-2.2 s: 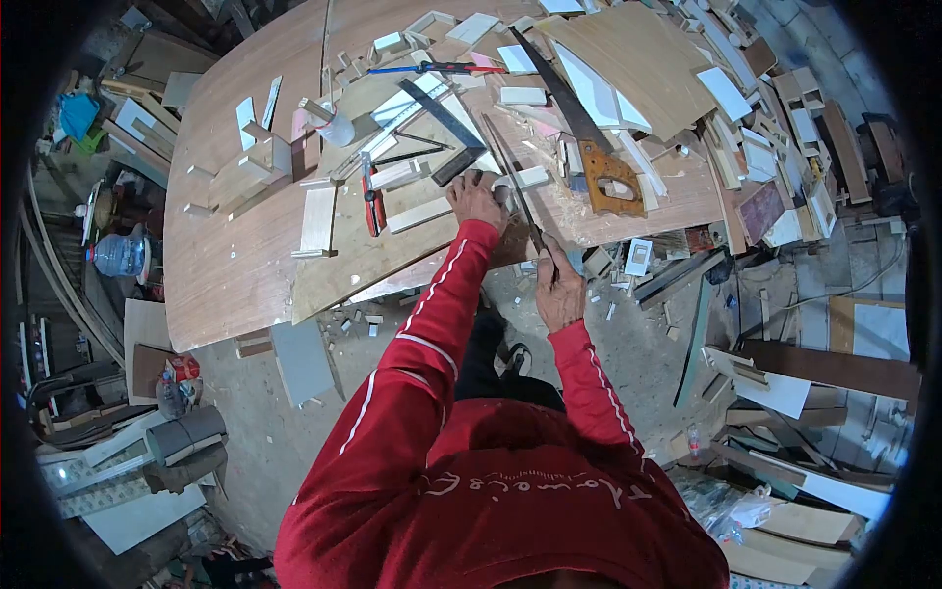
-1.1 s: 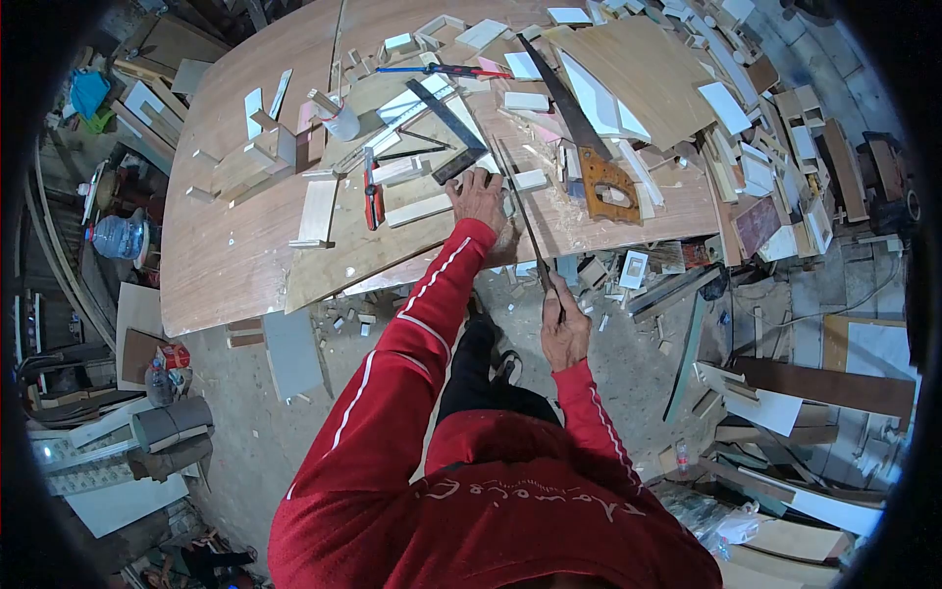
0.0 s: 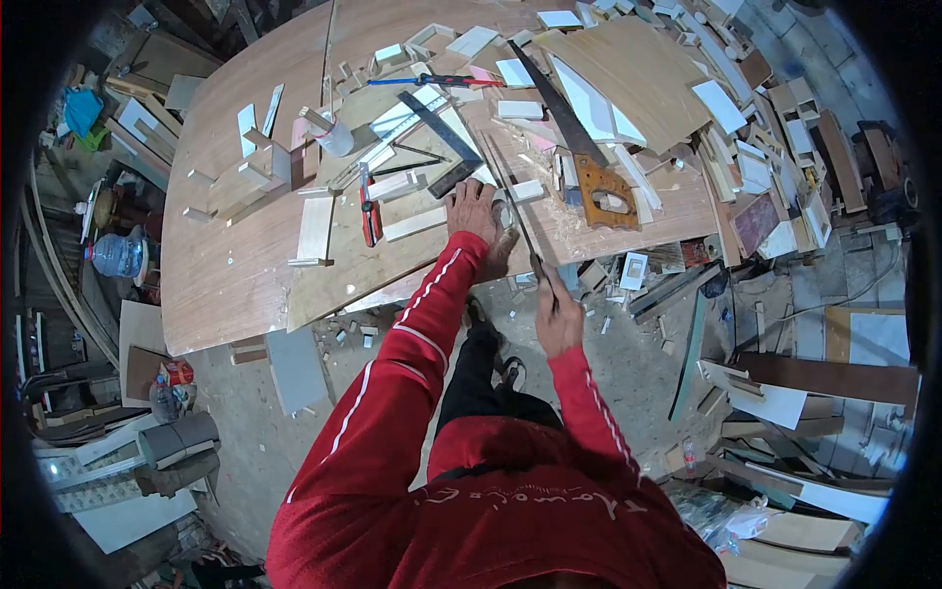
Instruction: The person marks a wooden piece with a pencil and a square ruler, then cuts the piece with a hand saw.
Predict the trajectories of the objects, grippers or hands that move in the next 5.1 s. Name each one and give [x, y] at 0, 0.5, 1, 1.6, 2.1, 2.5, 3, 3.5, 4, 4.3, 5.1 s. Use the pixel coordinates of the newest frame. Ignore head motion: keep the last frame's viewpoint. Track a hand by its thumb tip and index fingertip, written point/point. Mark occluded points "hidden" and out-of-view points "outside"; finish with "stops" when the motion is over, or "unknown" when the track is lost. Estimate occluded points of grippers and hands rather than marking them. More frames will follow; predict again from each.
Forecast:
hand saw with dark handle: [530, 244] [533, 253] [537, 266] [534, 260] [526, 236] [538, 262] [524, 234] [521, 226] [524, 230] [523, 234] [530, 252]
right hand: [548, 287]/[551, 265] [549, 294]/[549, 273] [552, 310]/[555, 288] [549, 301]/[553, 279] [546, 286]/[550, 264] [555, 309]/[557, 287] [545, 281]/[548, 261] [544, 272]/[543, 250] [543, 266]/[543, 247] [542, 279]/[545, 257] [545, 296]/[549, 276]

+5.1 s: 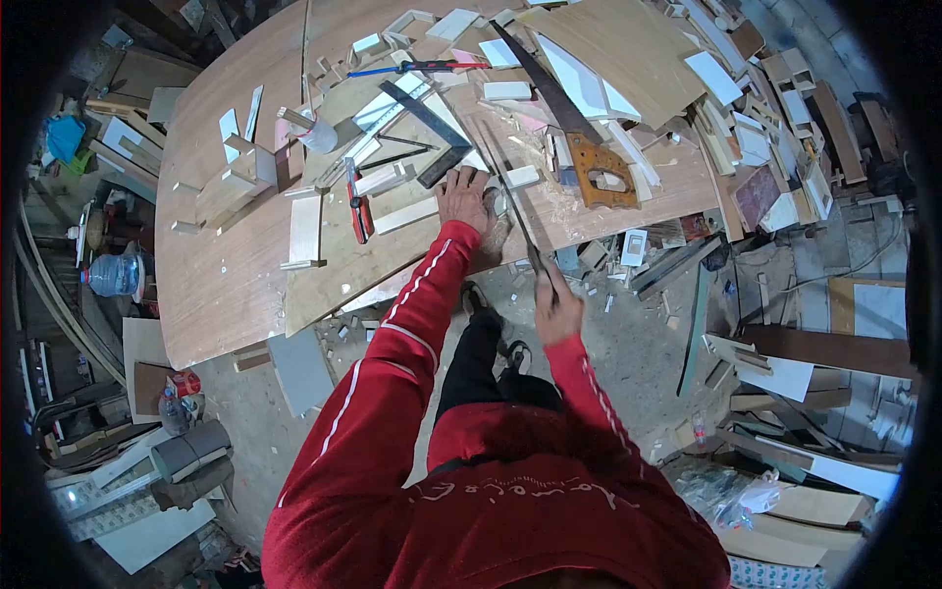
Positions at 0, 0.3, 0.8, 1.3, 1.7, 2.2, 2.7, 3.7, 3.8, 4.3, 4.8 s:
hand saw with dark handle: [527, 239] [536, 265] [532, 248] [521, 220] [522, 226] [526, 230] [525, 235] [532, 254] [541, 275] [565, 273] [553, 274]
right hand: [545, 283]/[549, 262] [551, 305]/[553, 285] [550, 294]/[552, 275] [545, 264]/[545, 243] [547, 271]/[548, 250] [546, 276]/[547, 256] [546, 282]/[546, 258] [551, 298]/[552, 280] [560, 328]/[562, 310] [588, 341]/[589, 325] [580, 334]/[581, 317]

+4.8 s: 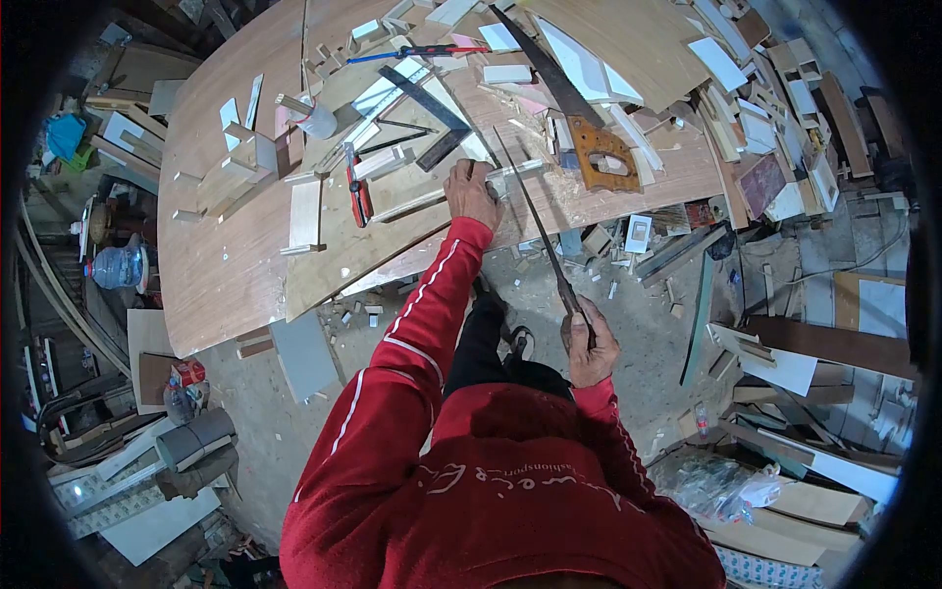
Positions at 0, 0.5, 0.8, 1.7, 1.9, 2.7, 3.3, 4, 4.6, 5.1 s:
hand saw with dark handle: [552, 256] [545, 250] [540, 240] [546, 249] [548, 248] [545, 243] [546, 242] [545, 249] [533, 220] [533, 225]
left hand: [490, 192]/[489, 172] [493, 181]/[486, 164] [491, 166]/[483, 155] [490, 166]/[480, 159] [483, 162]/[472, 161] [495, 174]/[481, 160] [492, 165]/[484, 159] [488, 169]/[489, 159] [493, 173]/[487, 159] [497, 176]/[481, 161]
right hand: [579, 318]/[580, 300] [572, 308]/[573, 292] [569, 297]/[571, 279] [573, 304]/[576, 284] [576, 306]/[579, 287] [571, 299]/[574, 279] [573, 298]/[573, 276] [572, 311]/[574, 289] [552, 267]/[555, 246] [554, 271]/[555, 250]

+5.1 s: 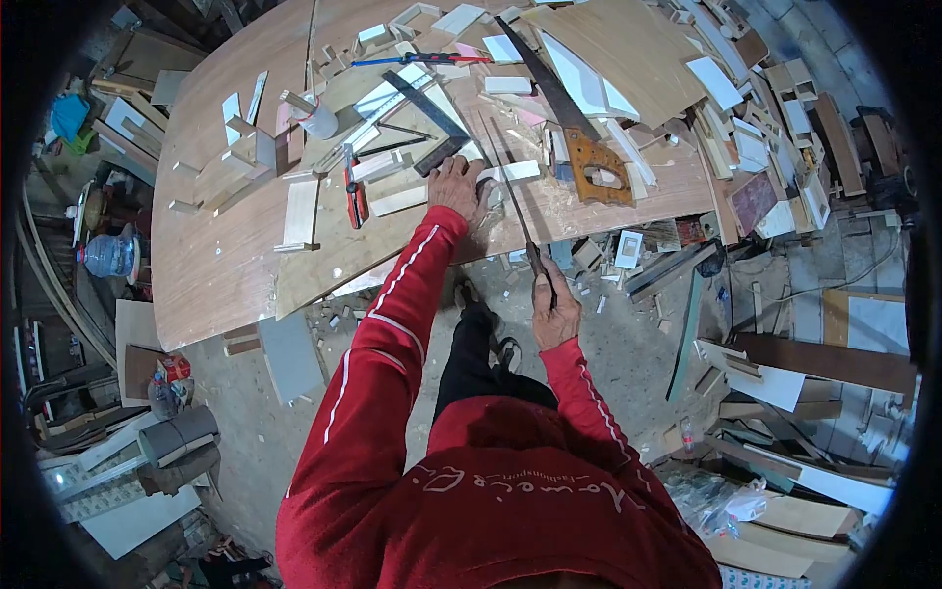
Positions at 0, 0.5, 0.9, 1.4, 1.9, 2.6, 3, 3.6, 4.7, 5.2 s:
hand saw with dark handle: [527, 233] [524, 228] [531, 238] [532, 241] [529, 241] [532, 239] [536, 256] [532, 253] [553, 289] [550, 278]
right hand: [545, 278]/[547, 259] [543, 275]/[546, 251] [552, 285]/[553, 261] [554, 288]/[555, 266] [552, 290]/[553, 268] [550, 285]/[553, 265] [556, 306]/[558, 286] [547, 301]/[550, 281] [571, 345]/[576, 326] [574, 341]/[577, 323]

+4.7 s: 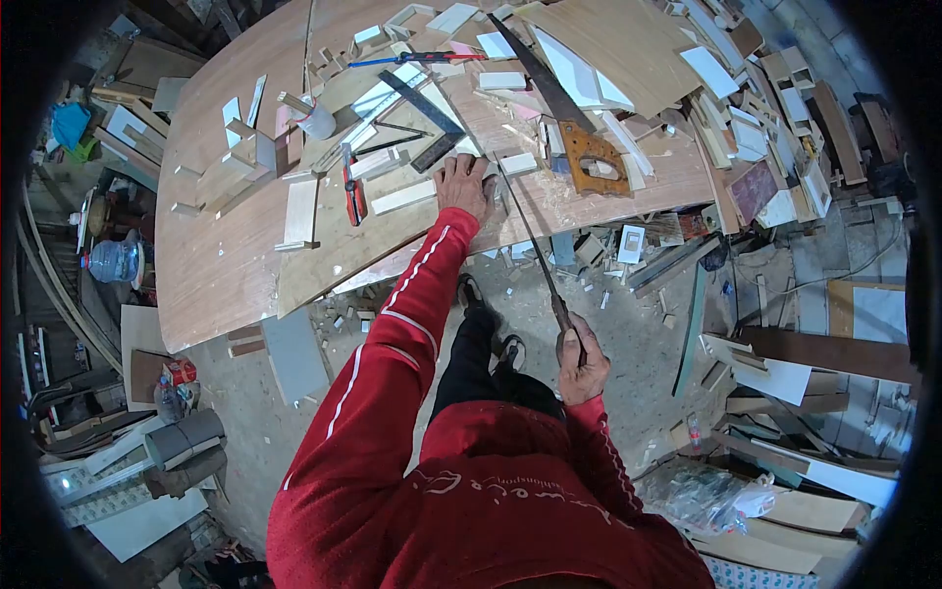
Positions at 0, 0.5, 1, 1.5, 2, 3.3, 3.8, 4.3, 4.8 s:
hand saw with dark handle: [551, 280] [547, 269] [549, 263] [546, 268] [548, 274] [522, 230] stops
right hand: [570, 336]/[575, 317] [573, 332]/[576, 314] [576, 322]/[578, 303] [574, 325]/[577, 306] [573, 334]/[576, 314] [546, 277]/[550, 253] stops

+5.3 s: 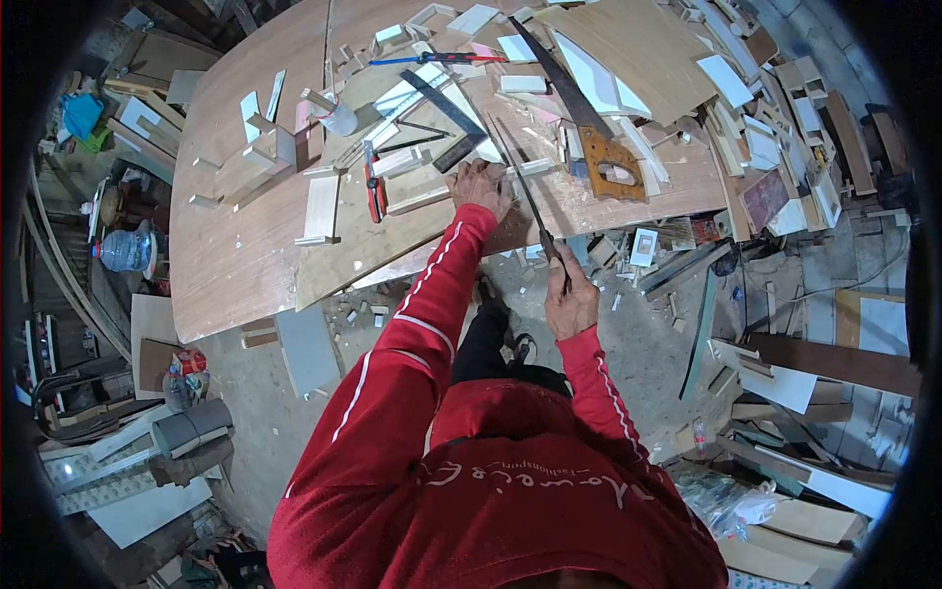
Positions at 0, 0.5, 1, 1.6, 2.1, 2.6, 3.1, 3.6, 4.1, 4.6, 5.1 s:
hand saw with dark handle: [537, 221] [544, 230] [551, 225] [553, 238] [552, 243] [552, 246] [546, 234] [535, 209] stops
right hand: [556, 265]/[559, 245] [564, 274]/[564, 254] [576, 271]/[579, 251] [574, 290]/[576, 272] [575, 293]/[578, 274] [574, 295]/[577, 275] [567, 278]/[568, 261] [557, 250]/[557, 232] [555, 255]/[556, 237] [554, 254]/[555, 236] [566, 261]/[570, 240]

